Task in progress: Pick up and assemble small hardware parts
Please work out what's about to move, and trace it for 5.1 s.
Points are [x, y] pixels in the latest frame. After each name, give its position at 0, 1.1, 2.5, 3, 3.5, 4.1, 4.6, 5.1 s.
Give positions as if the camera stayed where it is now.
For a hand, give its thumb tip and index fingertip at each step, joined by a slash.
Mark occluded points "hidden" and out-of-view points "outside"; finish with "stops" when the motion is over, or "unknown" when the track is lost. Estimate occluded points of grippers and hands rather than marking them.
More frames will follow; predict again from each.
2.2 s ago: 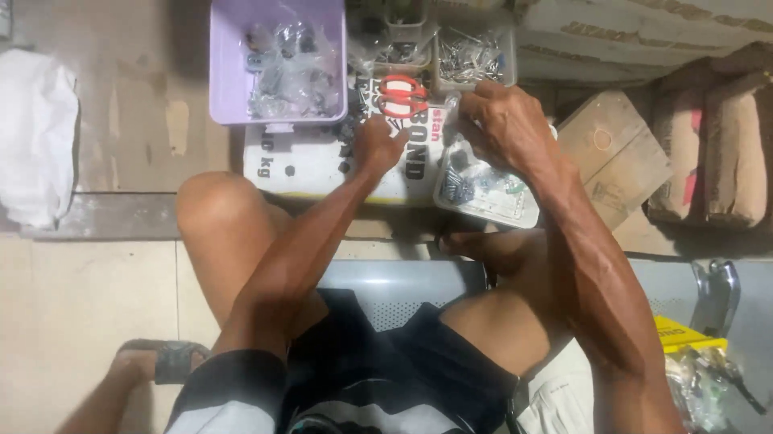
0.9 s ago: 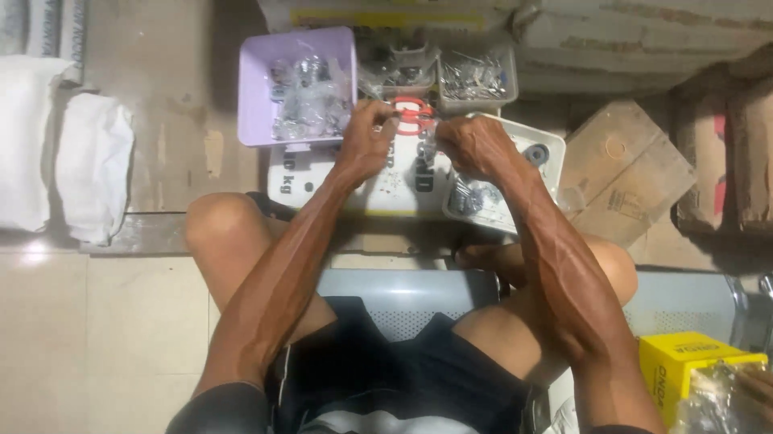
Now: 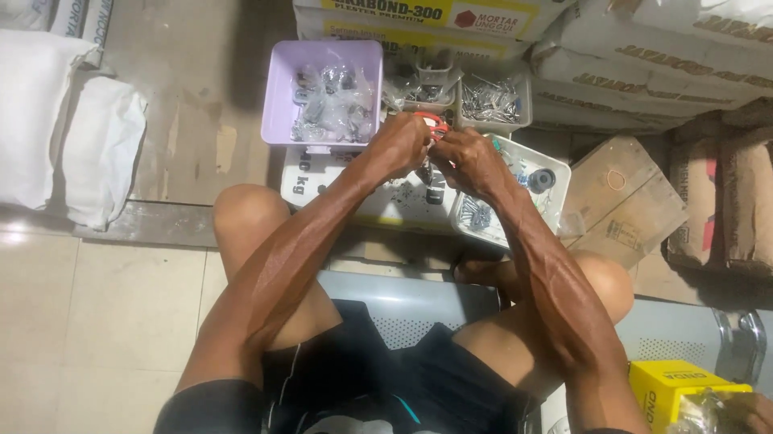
small clear plastic bag with dark parts: [430, 169] [462, 120] [449, 126] [476, 135] [481, 142] [492, 187] [492, 186] hidden
small clear plastic bag of screws: [477, 217] [477, 217] [477, 217] [477, 217] [477, 217] [477, 217] [478, 219] [470, 194]
left hand: [419, 153]/[423, 158] [459, 119]/[447, 129] [445, 117]/[436, 129] [473, 124]/[461, 132] [489, 134]/[483, 133] [444, 156]/[448, 140] [427, 146]/[430, 94] [448, 179]/[439, 166]
right hand: [439, 160]/[440, 165] [458, 124]/[465, 130] [451, 118]/[457, 113] [480, 117]/[481, 124] [477, 133]/[485, 131] [520, 182]/[517, 183] [476, 218]/[496, 232] [476, 198]/[477, 190]

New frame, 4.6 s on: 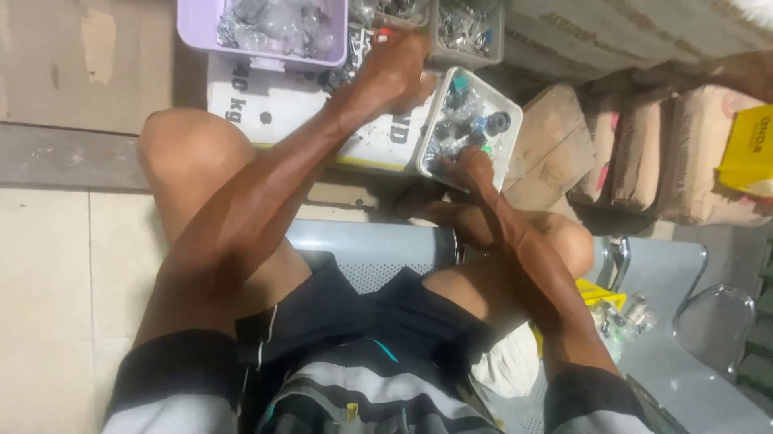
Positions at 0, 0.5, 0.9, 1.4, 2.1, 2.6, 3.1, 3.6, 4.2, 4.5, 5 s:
small clear plastic bag of screws: [444, 158] [452, 133] [423, 90] [425, 95] [432, 95] [444, 95] [426, 87] [440, 71] [427, 85] [419, 91] [419, 86]
left hand: [421, 72]/[431, 4] [440, 114]/[424, 98] [405, 84]/[406, 71] [409, 83]/[406, 84] [411, 91]/[413, 81] [439, 83]/[436, 89] [411, 80]/[409, 85] [423, 54]/[417, 52] [383, 86]/[397, 98] [374, 96]/[380, 93] [384, 109]/[380, 70]
right hand: [441, 157]/[458, 171] [456, 136]/[456, 128] [432, 95]/[437, 84] [442, 94]/[442, 89] [450, 91]/[453, 84] [478, 82]/[479, 83] [437, 82]/[435, 87] [451, 68]/[450, 68] [441, 85]/[441, 80] [436, 78]/[436, 86] [429, 81]/[431, 86]

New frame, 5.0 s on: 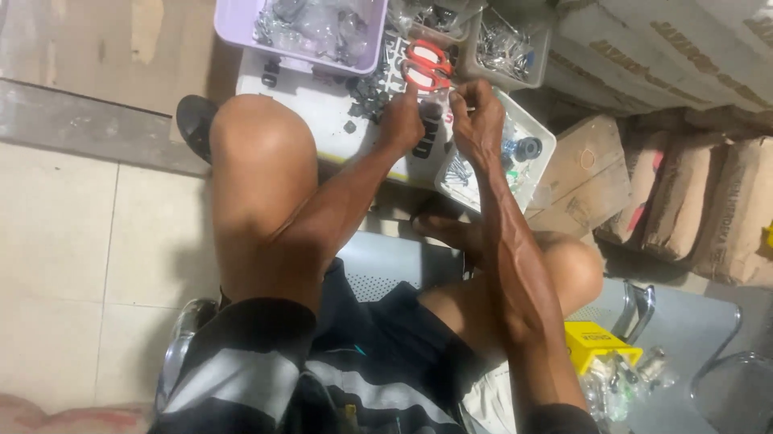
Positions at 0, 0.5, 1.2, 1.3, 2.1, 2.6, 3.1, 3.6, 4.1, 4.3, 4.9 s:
small clear plastic bag of screws: [444, 100] [455, 98] [466, 89] [462, 86] [446, 81] [444, 68] [423, 60] [421, 66] [455, 71] stops
left hand: [410, 117]/[411, 77] [410, 106]/[411, 83] [441, 82]/[436, 69] [447, 82]/[440, 73] [446, 71]/[441, 77] [442, 62]/[441, 61] [422, 43]/[419, 54] [412, 55]/[420, 56] [456, 58]/[456, 69] [460, 51]/[463, 58] [444, 71]/[452, 81]
right hand: [458, 94]/[459, 100] [470, 88]/[473, 94] [499, 80]/[499, 85] [490, 76]/[492, 79] [459, 76]/[458, 76] [451, 78]/[451, 74] [434, 121]/[440, 113] [450, 93]/[447, 87] [465, 75]/[462, 77] [472, 72]/[464, 72] [485, 89]/[479, 90]

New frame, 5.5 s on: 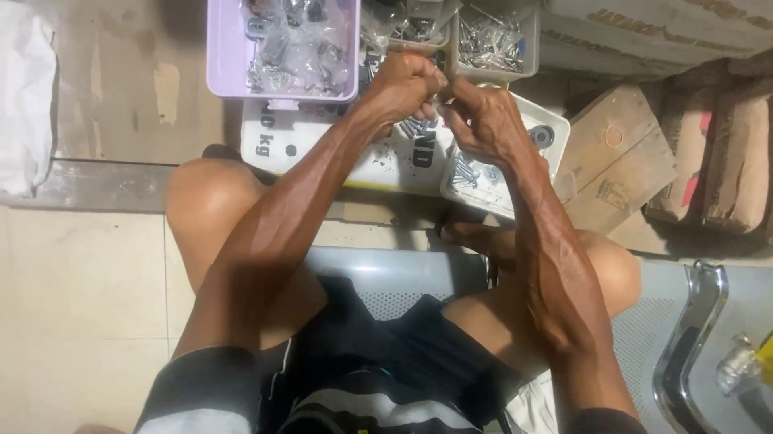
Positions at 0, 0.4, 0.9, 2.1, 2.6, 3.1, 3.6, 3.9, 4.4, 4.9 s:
small clear plastic bag of screws: [440, 101] [478, 113] [477, 115] [445, 100] [434, 114] [431, 93] [432, 90] [428, 76] [421, 103] [427, 93]
left hand: [439, 84]/[442, 88] [411, 112]/[412, 113] [400, 128]/[409, 120] [436, 97]/[442, 102] [438, 95]/[440, 95] [433, 83]/[428, 92] [434, 77]/[431, 85] [418, 70]/[413, 70] [405, 91]/[406, 103] [412, 89]/[413, 102]
right hand: [455, 105]/[447, 106] [496, 116]/[489, 126] [501, 120]/[490, 127] [458, 105]/[442, 98] [445, 111]/[441, 104] [448, 93]/[443, 94] [445, 103]/[440, 110] [449, 104]/[438, 92] [443, 120]/[443, 115] [439, 85]/[435, 85]

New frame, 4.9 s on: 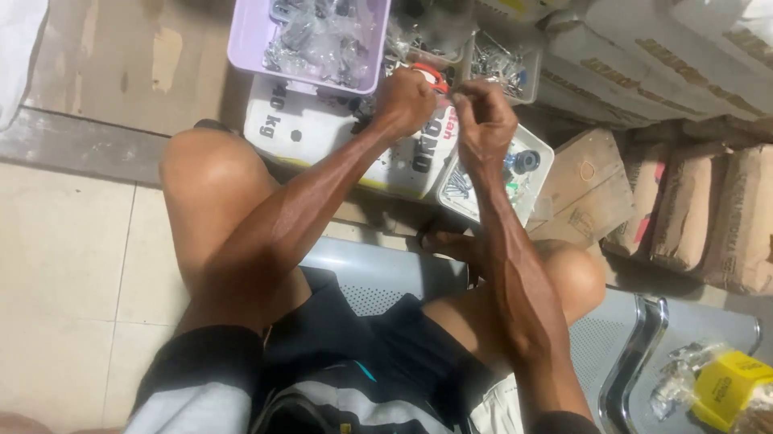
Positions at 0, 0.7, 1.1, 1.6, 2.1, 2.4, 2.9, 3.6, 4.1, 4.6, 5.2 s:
small clear plastic bag of screws: [440, 102] [437, 106] [433, 109] [441, 109] [458, 110] [456, 108] [452, 99] [457, 116] [462, 124] [483, 125] [480, 119]
left hand: [425, 97]/[426, 108] [425, 97]/[424, 108] [420, 100]/[419, 109] [423, 101]/[427, 108] [454, 103]/[456, 108] [454, 96]/[453, 103] [452, 84]/[456, 84] [449, 95]/[452, 103] [461, 114]/[462, 107] [441, 109]/[429, 120] [415, 125]/[405, 132]
right hand: [460, 94]/[457, 92] [425, 137]/[428, 147] [433, 136]/[433, 143] [462, 115]/[467, 116] [467, 114]/[463, 113] [459, 106]/[464, 99] [466, 95]/[462, 99] [476, 127]/[461, 114] [477, 124]/[472, 120] [515, 116]/[502, 124] [506, 111]/[501, 117]

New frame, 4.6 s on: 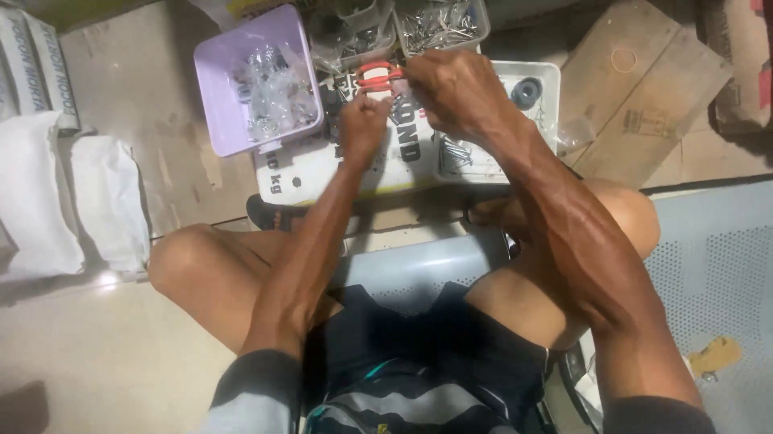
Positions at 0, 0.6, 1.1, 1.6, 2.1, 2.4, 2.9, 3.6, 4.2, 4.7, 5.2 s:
small clear plastic bag of screws: [405, 101] [400, 97] [408, 94] [376, 94] [383, 87] [381, 90] [371, 86] [367, 72] [361, 85] [350, 85] [350, 89]
left hand: [388, 99]/[380, 116] [387, 121]/[385, 131] [374, 128]/[375, 132] [372, 81]/[369, 81] [388, 97]/[381, 86] [379, 95]/[378, 80] [380, 91]/[373, 74] [357, 84]/[358, 78] [350, 74]/[353, 75] [345, 82]/[344, 83] [349, 73]/[355, 75]
right hand: [431, 75]/[424, 90] [423, 74]/[419, 84] [428, 96]/[422, 98] [398, 88]/[390, 98] [401, 85]/[399, 86] [396, 88]/[391, 81] [385, 76]/[375, 72] [392, 78]/[385, 79] [375, 72]/[359, 69] [358, 79]/[354, 81] [348, 87]/[349, 95]

